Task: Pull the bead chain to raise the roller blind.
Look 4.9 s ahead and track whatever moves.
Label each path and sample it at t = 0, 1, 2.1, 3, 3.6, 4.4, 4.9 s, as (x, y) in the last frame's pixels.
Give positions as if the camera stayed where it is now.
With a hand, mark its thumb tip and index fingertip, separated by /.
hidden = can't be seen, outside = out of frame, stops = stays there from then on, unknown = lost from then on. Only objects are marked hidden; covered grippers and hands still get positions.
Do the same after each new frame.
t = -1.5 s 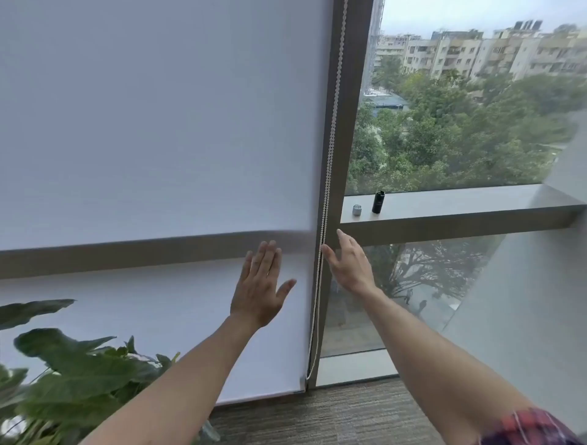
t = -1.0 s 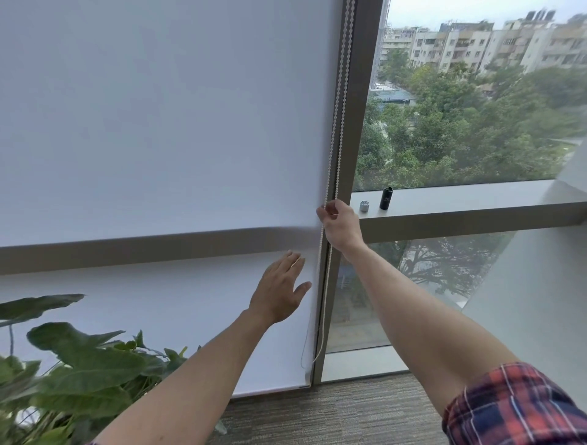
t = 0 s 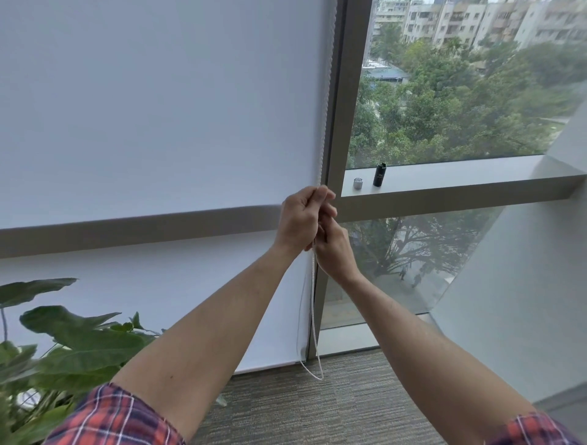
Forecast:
white bead chain: (320, 182) (301, 186) (328, 194) (329, 206) (341, 176) (329, 192) (326, 207)
white roller blind: (165, 179) (140, 168) (169, 182) (150, 191) (152, 196) (159, 190) (167, 182)
left hand: (322, 188)/(333, 200) (298, 231)/(308, 242) (331, 209)/(336, 208) (329, 226)/(338, 235) (336, 245)/(346, 261) (331, 199)/(353, 208) (324, 229)/(333, 252)
right hand: (318, 227)/(306, 225) (302, 166)/(293, 169) (324, 227)/(313, 233) (346, 189)/(324, 194) (339, 185)/(331, 204) (321, 269)/(317, 288) (331, 265)/(318, 246)

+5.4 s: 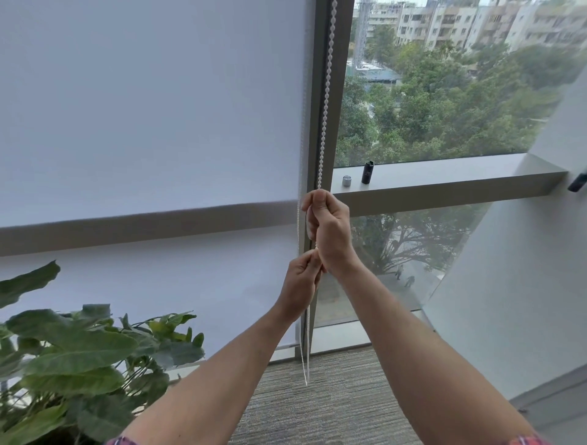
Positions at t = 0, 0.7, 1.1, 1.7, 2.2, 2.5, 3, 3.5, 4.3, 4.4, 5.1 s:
white bead chain: (319, 185) (310, 206) (315, 191) (315, 203) (320, 175) (318, 181) (312, 221) (312, 192) (324, 177) (323, 178) (314, 220)
white roller blind: (156, 174) (154, 173) (158, 170) (152, 170) (149, 168) (151, 168) (152, 162) (149, 159) (153, 158) (151, 158) (144, 139)
left hand: (318, 253)/(325, 270) (303, 182)/(324, 184) (313, 203)/(322, 222) (311, 245)/(317, 262) (312, 250)/(329, 268) (295, 221)/(317, 228) (312, 161)/(332, 174) (310, 209)/(315, 227) (317, 269)/(328, 283) (309, 264)/(327, 274) (315, 143)/(339, 152)
right hand: (316, 192)/(302, 208) (304, 251)/(297, 269) (305, 276)/(296, 290) (327, 184)/(302, 186) (318, 181)/(306, 202) (313, 190)/(305, 209) (308, 257)/(303, 274) (314, 246)/(299, 238) (320, 184)/(307, 204) (318, 185)/(306, 207) (309, 245)/(302, 266)

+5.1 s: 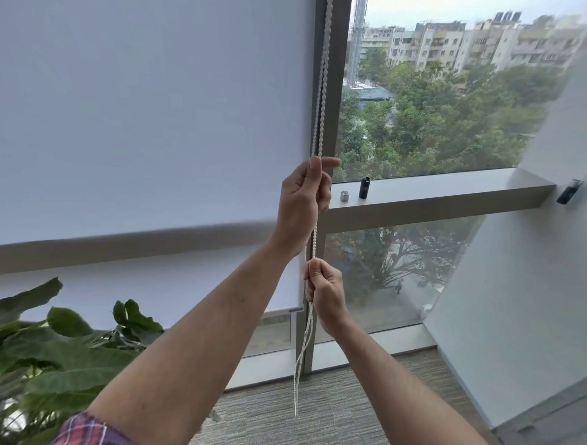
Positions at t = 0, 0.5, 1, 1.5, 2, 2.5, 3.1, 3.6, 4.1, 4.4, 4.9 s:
white bead chain: (315, 234) (315, 206) (320, 203) (323, 186) (320, 202) (313, 188) (318, 195) (324, 197) (320, 199) (315, 187) (317, 196)
white roller blind: (156, 161) (158, 160) (154, 159) (153, 155) (152, 143) (152, 140) (151, 130) (152, 125) (156, 115) (154, 106) (148, 98)
left hand: (315, 163)/(338, 171) (315, 225)/(325, 243) (316, 261)/(326, 276) (324, 272)/(332, 291) (301, 213)/(321, 216) (312, 197)/(324, 212) (313, 260)/(321, 273) (320, 283)/(329, 299) (307, 206)/(326, 206) (313, 193)/(328, 209) (316, 236)/(324, 252)
right hand: (310, 259)/(304, 279) (306, 278)/(292, 286) (330, 180)/(300, 185) (323, 191)/(312, 211) (315, 266)/(312, 285) (306, 275)/(299, 293) (329, 182)/(304, 182) (318, 212)/(309, 228) (313, 253)/(308, 270) (306, 258)/(305, 275) (326, 200)/(308, 182)

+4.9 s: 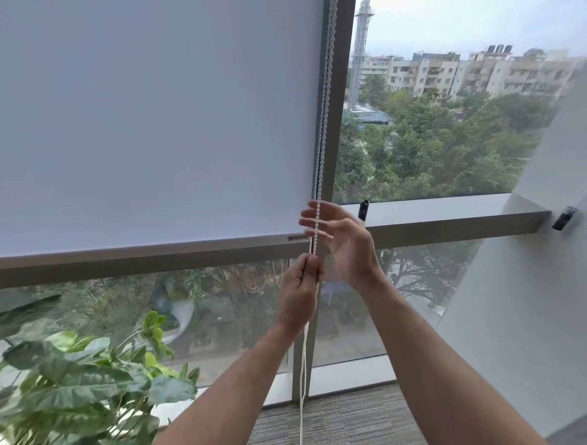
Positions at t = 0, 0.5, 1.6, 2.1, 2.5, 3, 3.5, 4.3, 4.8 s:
white bead chain: (316, 220) (328, 191) (319, 202) (319, 240) (319, 181) (331, 82) (332, 112) (335, 71) (334, 93)
white roller blind: (160, 127) (170, 123) (161, 90) (166, 65) (149, 20) outside outside outside outside
left hand: (315, 258)/(323, 275) (323, 294)/(331, 309) (317, 212)/(331, 228) (319, 268)/(327, 280) (292, 236)/(316, 234) (333, 89)/(356, 114) (330, 154)/(348, 176) (298, 32)/(328, 53) outside
right hand: (325, 224)/(308, 206) (322, 199)/(312, 214) (316, 268)/(290, 276) (326, 158)/(303, 174) (313, 198)/(302, 220) (320, 204)/(308, 229) (356, 73)/(321, 87) (328, 108)/(315, 138) (348, 77)/(310, 120)

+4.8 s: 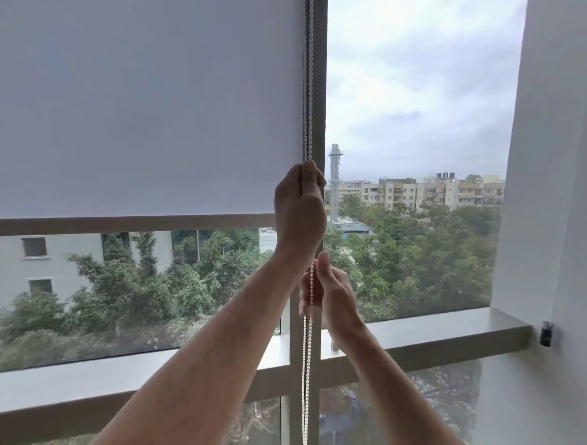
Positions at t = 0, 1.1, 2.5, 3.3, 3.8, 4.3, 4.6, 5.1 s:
white bead chain: (312, 266) (315, 185) (308, 186) (322, 57) (328, 92) (323, 132) (329, 34) (328, 74)
white roller blind: (151, 115) (122, 43) outside outside outside outside outside outside
left hand: (306, 168)/(322, 188) (297, 253)/(315, 269) (307, 204)/(321, 224) (320, 67)/(347, 82) (328, 123)/(351, 142) (327, 177)/(346, 195) (294, 154)/(326, 179) outside
right hand: (321, 250)/(295, 280) (319, 198)/(305, 222) (310, 113)/(294, 105) (312, 188)/(303, 213) (355, 105)/(308, 123) (323, 37)/(299, 25) (330, 64)/(310, 90) (325, 125)/(307, 158)

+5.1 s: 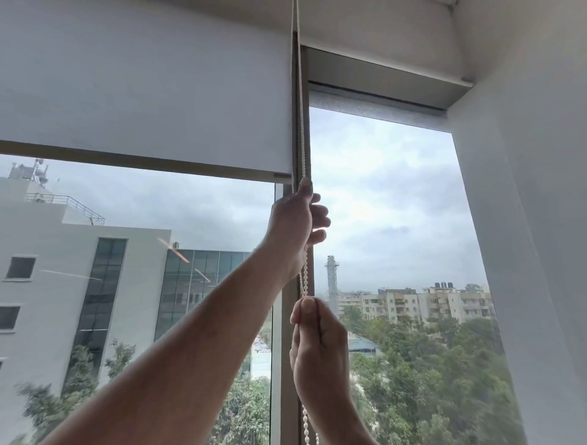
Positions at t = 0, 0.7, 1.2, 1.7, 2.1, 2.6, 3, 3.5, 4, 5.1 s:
white bead chain: (305, 261) (302, 205) (304, 179) (307, 189) (304, 219) (306, 166) (304, 187) (311, 180) (306, 193) (308, 176)
white roller blind: (147, 85) (117, 49) (107, 30) outside outside outside outside outside outside outside
left hand: (305, 185)/(322, 202) (301, 231)/(323, 253) (309, 311)/(320, 340) (278, 211)/(300, 224) (299, 150)/(315, 161) (302, 181)/(329, 193) (303, 265)/(322, 284) (298, 282)/(321, 307) (289, 173)/(310, 190) (316, 277)/(326, 293)
right hand: (305, 299)/(290, 330) (332, 204)/(293, 218) (307, 191)/(282, 196) (312, 217)/(294, 238) (303, 256)/(289, 281) (330, 215)/(293, 250) (312, 167)/(284, 180) (310, 212)/(295, 213) (307, 231)/(293, 257) (310, 190)/(292, 193)

